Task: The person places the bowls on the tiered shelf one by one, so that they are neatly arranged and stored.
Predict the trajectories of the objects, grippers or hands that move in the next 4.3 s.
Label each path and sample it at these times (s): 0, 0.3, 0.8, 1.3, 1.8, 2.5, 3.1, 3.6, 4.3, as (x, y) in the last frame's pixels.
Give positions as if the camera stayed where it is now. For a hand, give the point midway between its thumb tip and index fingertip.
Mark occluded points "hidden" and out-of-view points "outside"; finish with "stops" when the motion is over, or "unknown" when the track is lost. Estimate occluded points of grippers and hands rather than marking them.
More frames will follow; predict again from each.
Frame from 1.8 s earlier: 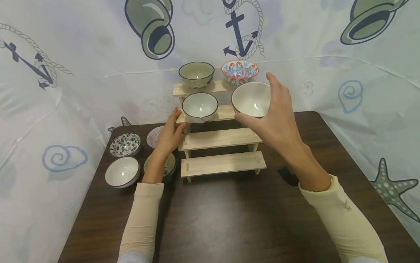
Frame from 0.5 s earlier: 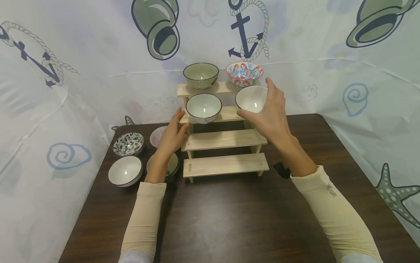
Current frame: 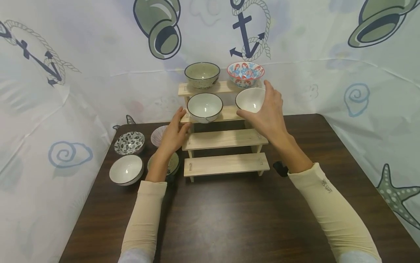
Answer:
right hand: (246, 96) (244, 97) (241, 97) (239, 98) (238, 100) (244, 107) (248, 119) (256, 129) (250, 138)

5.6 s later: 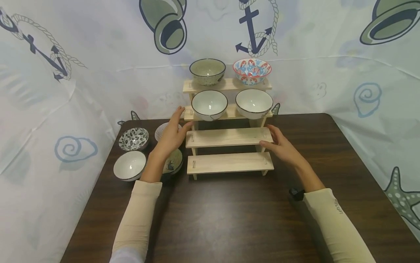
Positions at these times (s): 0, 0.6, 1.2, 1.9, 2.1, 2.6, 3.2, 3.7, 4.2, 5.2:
olive bowl with blue fish motif: (168, 161) (168, 161) (168, 161) (169, 161) (168, 161) (169, 161) (161, 147) (155, 141) (151, 136) (150, 137)
left hand: (183, 115) (169, 133) (170, 161) (166, 159) (165, 159) (164, 159) (156, 145) (150, 138) (147, 133) (144, 133)

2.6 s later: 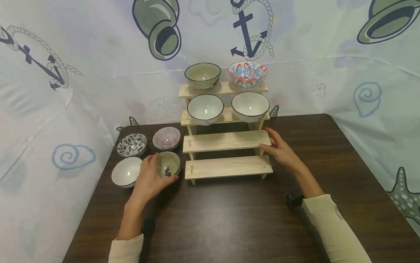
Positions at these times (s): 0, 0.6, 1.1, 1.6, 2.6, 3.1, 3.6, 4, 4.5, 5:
olive bowl with blue fish motif: (166, 166) (157, 152) (151, 146) (147, 142) (144, 142) (146, 142) (147, 142) (154, 146) (165, 154) (169, 156)
left hand: (162, 164) (153, 151) (146, 144) (142, 139) (139, 139) (140, 139) (141, 140) (150, 145) (165, 152) (166, 157)

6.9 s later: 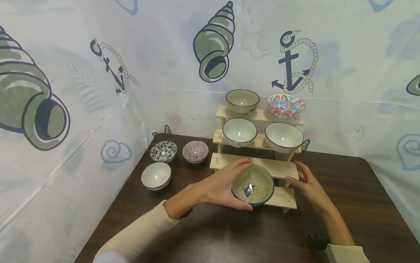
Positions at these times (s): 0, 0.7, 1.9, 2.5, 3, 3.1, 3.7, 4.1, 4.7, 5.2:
olive bowl with blue fish motif: (252, 185) (259, 183) (272, 175) (275, 173) (277, 170) (277, 170) (280, 169) stops
left hand: (247, 185) (254, 184) (268, 173) (270, 172) (271, 168) (272, 168) stops

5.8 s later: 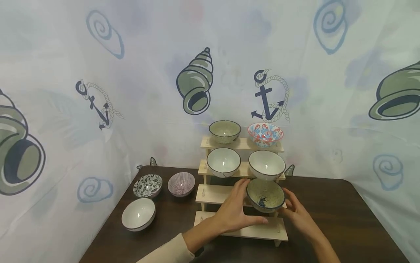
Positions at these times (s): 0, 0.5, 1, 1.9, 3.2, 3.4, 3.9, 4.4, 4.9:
left hand: (253, 197) (236, 207) (225, 214) (207, 208) (178, 182) (177, 180) stops

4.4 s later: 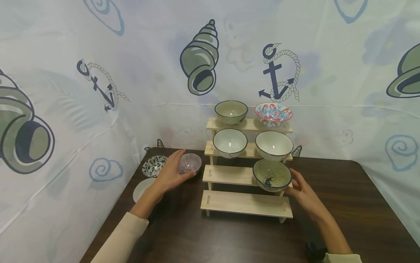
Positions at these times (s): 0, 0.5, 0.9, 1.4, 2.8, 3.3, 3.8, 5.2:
small pink striped bowl: (188, 164) (188, 164) (188, 164) (188, 164) (189, 163) (190, 163) (186, 158) (178, 159)
left hand: (185, 161) (185, 162) (186, 161) (186, 163) (186, 162) (184, 161) (182, 158) (172, 157)

